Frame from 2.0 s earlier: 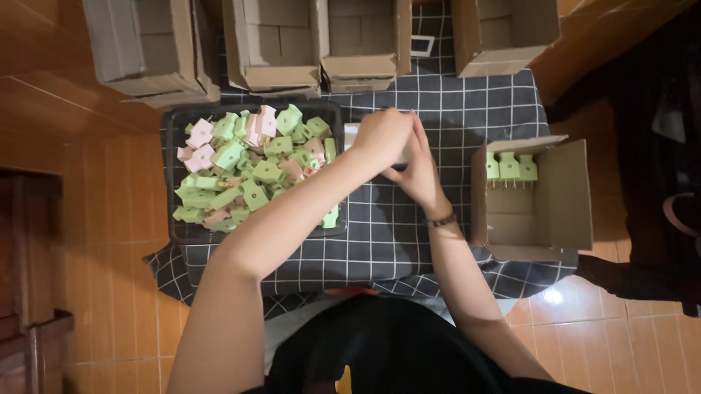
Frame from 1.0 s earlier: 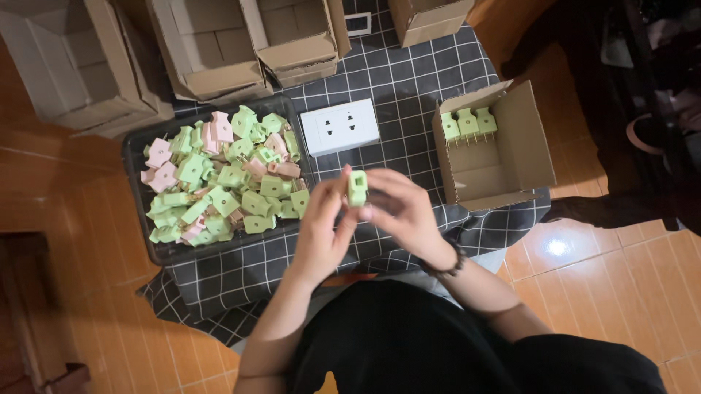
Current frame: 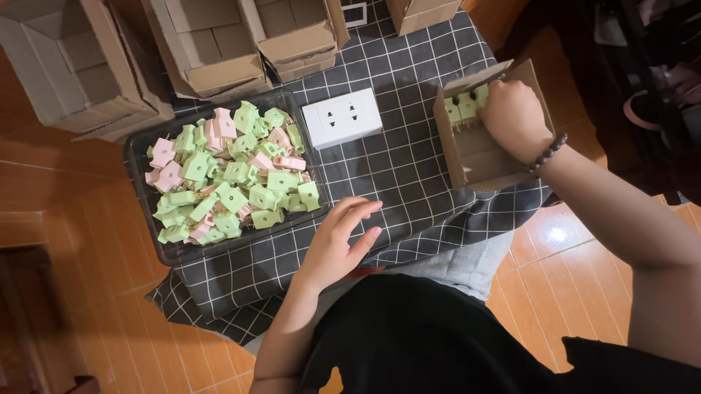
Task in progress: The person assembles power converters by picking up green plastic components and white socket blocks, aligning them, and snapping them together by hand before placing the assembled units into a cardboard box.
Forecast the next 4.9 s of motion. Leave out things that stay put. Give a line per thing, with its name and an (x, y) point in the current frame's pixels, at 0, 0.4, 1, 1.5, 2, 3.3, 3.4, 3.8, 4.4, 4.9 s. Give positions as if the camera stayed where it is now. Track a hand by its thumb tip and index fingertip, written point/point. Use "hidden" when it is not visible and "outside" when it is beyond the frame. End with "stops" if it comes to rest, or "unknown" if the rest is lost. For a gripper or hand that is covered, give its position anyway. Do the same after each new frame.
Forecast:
green plastic plug: (482, 95) (482, 97) (478, 102) (466, 108) stops
green plastic plug: hidden hidden hidden hidden (224, 176) (310, 152) (307, 147) (292, 149) (291, 153) (291, 155)
left hand: (377, 228)/(382, 204) (375, 230)/(379, 211) (352, 231)/(356, 211) (228, 167)/(226, 158) (229, 185)/(226, 167) (294, 182)/(272, 145) (292, 177)/(267, 142) (283, 148)/(258, 126) (281, 155)/(252, 129) (277, 175)/(247, 143)
right hand: (485, 109)/(499, 104) (490, 107)/(501, 102) (475, 121)/(481, 102) (381, 220)/(376, 207) (355, 226)/(349, 216) (337, 174)/(325, 117) (333, 170)/(324, 116) (312, 176)/(304, 138) (314, 177)/(306, 135) (319, 178)/(311, 122)

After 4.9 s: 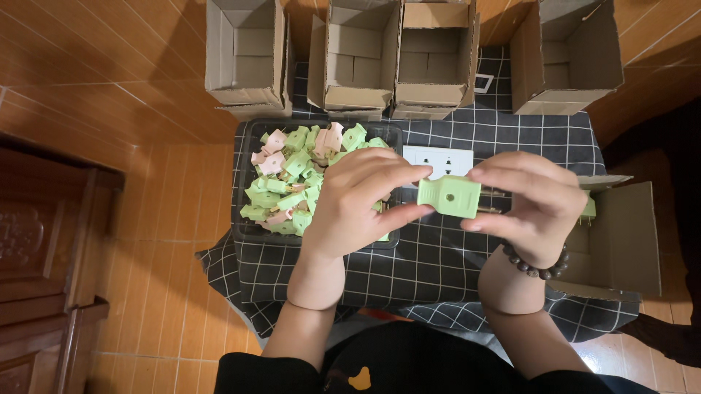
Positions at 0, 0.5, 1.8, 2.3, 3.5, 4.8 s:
left hand: (434, 210)/(424, 174) (429, 219)/(420, 176) (446, 216)/(442, 170) (440, 209)/(439, 172) (434, 216)/(426, 170) (444, 209)/(428, 167)
right hand: (464, 226)/(477, 175) (466, 225)/(470, 174) (454, 202)/(446, 159) (466, 210)/(476, 161) (463, 200)/(474, 168) (478, 190)/(477, 157)

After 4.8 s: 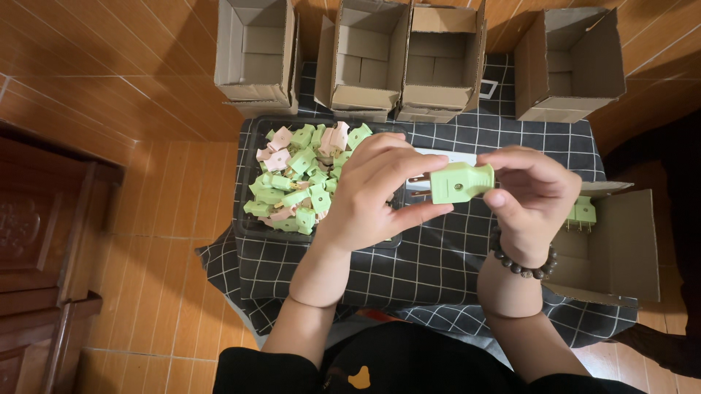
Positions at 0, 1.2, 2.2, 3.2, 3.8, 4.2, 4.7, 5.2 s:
green plastic plug: (459, 184) (442, 146) hidden (447, 158) (453, 161) (457, 163) (462, 166) (454, 141)
left hand: (454, 206)/(441, 163) (452, 160)/(450, 134) (433, 170)/(436, 162) (440, 171)/(447, 148) (461, 170)/(480, 155) (475, 156)/(474, 157) (457, 181)/(464, 158) (458, 154)/(467, 141)
right hand: (487, 188)/(487, 157) (430, 184)/(460, 142) (432, 191)/(458, 146) (438, 194)/(461, 150) (438, 195)/(462, 153) (437, 194)/(468, 147) (437, 191)/(464, 152) (438, 190)/(460, 149)

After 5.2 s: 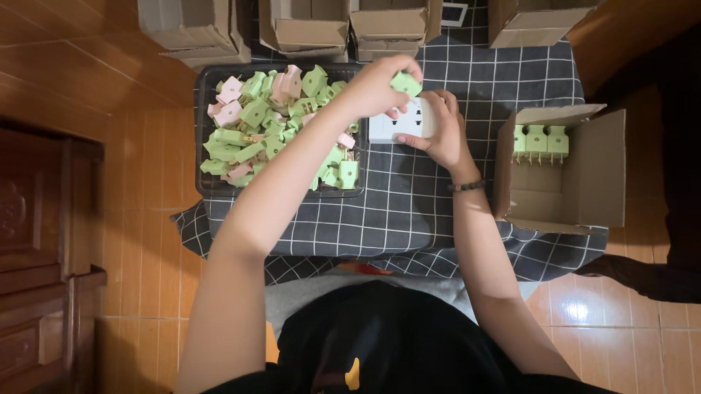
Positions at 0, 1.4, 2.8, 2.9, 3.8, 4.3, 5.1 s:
green plastic plug: (405, 84) hidden (548, 177) (571, 167) (521, 211) hidden hidden
left hand: (411, 99)/(419, 83) (400, 117)/(406, 106) (450, 245)/(460, 192) (443, 242)/(453, 195) (427, 237)/(438, 216) (327, 162)/(335, 147) (314, 154)/(315, 138)
right hand: (397, 140)/(420, 94) (396, 138)/(423, 93) (548, 197)/(567, 173) (573, 179)/(589, 158) (514, 202)/(518, 196) (490, 223)/(498, 203) (400, 225)/(396, 207)

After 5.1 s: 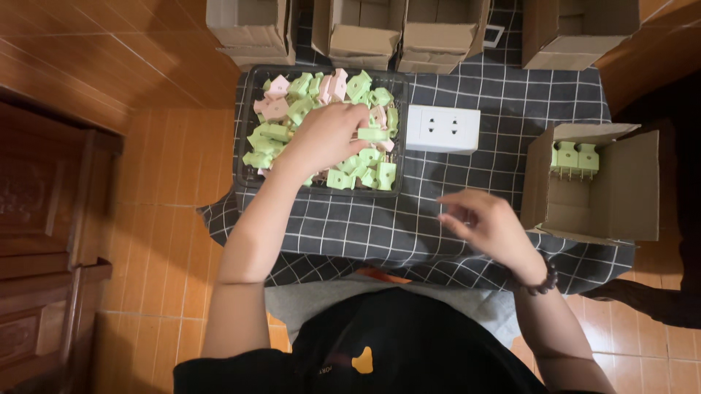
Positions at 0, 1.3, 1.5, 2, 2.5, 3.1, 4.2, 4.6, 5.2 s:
green plastic plug: (373, 135) (478, 117) (476, 114) (474, 110) (457, 117) (461, 106) (455, 118) (458, 112) (452, 112)
left hand: (361, 146)/(363, 131) (458, 135)/(459, 85) (460, 140)/(454, 87) (463, 126)/(462, 80) (466, 144)/(459, 90) (464, 121)/(465, 77) (456, 143)/(447, 92) (457, 123)/(455, 80) (456, 134)/(452, 86)
right hand: (441, 219)/(437, 201) (501, 136)/(510, 97) (501, 134)/(504, 97) (495, 137)/(501, 100) (463, 119)/(463, 91) (477, 116)/(481, 82) (469, 136)/(476, 104) (461, 134)/(477, 101) (459, 124)/(466, 89)

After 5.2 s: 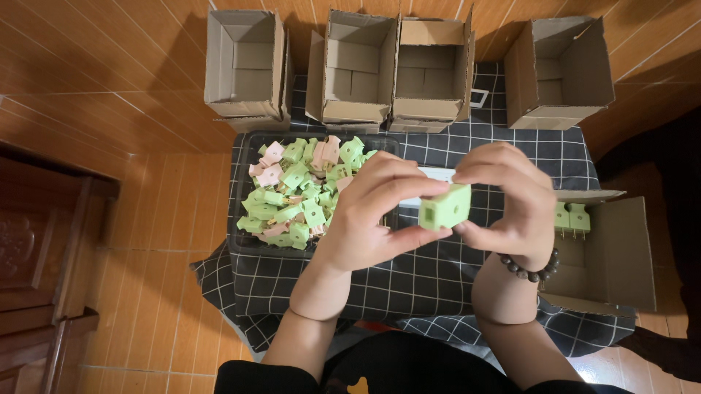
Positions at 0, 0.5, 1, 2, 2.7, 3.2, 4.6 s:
left hand: (449, 231)/(443, 187) (457, 235)/(447, 184) (444, 215)/(437, 181) (443, 217)/(432, 175) (459, 241)/(442, 188) (451, 228)/(447, 189) (445, 233)/(435, 190)
right hand: (452, 216)/(457, 180) (444, 231)/(445, 194) (465, 213)/(470, 178) (459, 223)/(467, 190) (429, 209)/(427, 186) (436, 210)/(433, 185) (446, 220)/(451, 183)

